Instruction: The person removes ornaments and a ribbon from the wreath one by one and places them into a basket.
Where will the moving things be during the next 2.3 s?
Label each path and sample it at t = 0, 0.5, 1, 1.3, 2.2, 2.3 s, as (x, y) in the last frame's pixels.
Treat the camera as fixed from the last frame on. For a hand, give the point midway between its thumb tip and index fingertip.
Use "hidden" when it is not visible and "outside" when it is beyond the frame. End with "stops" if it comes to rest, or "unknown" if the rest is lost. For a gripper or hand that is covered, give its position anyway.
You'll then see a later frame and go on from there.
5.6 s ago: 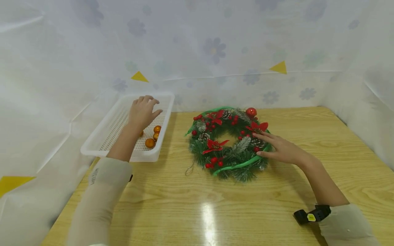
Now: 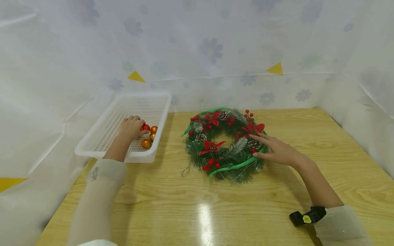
left hand: (147, 128) (148, 133) (147, 134) (147, 134) (175, 103) unknown

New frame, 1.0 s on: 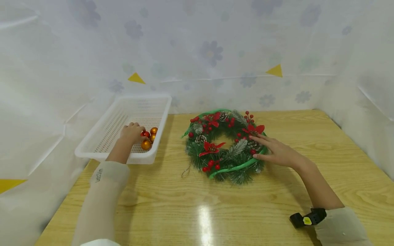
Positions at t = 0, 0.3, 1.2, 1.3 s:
left hand: (147, 135) (147, 135) (175, 104) unknown

